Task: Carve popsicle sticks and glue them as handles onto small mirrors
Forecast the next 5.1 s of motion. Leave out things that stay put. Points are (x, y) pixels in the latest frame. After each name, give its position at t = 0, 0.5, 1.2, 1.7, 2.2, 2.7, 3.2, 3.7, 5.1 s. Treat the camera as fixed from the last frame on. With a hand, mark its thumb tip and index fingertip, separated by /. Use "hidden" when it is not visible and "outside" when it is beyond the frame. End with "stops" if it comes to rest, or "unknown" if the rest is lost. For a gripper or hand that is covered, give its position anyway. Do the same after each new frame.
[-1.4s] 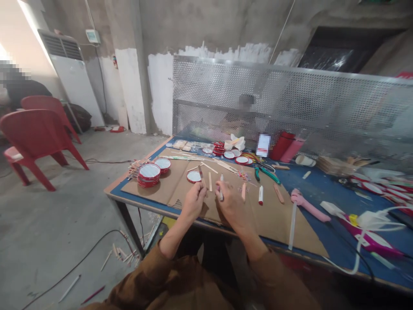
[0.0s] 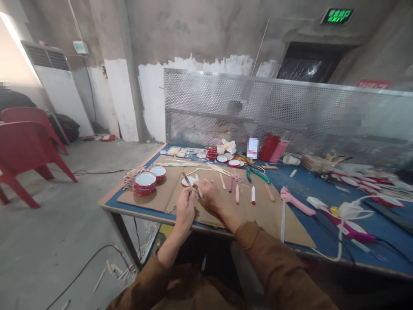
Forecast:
wooden popsicle stick: (187, 181) (191, 181) (210, 185) (210, 180) (214, 182) (209, 177) (214, 179) (230, 169) (229, 168)
white craft knife: (197, 189) (220, 184) (261, 175) (298, 189) (273, 169) (217, 184) (222, 185) (236, 173) (250, 168)
left hand: (193, 191)/(196, 193) (196, 192)/(198, 196) (206, 197)/(207, 203) (210, 191)/(210, 198) (210, 194)/(211, 200) (208, 189)/(212, 188) (214, 189)/(216, 193) (227, 177)/(229, 181) (229, 177)/(228, 179)
right hand: (196, 191)/(193, 186) (188, 183)/(189, 177) (254, 175)/(249, 173) (297, 200)/(289, 196) (266, 171)/(264, 169) (207, 185)/(208, 181) (211, 185)/(213, 186) (225, 169)/(229, 170) (246, 160)/(243, 162)

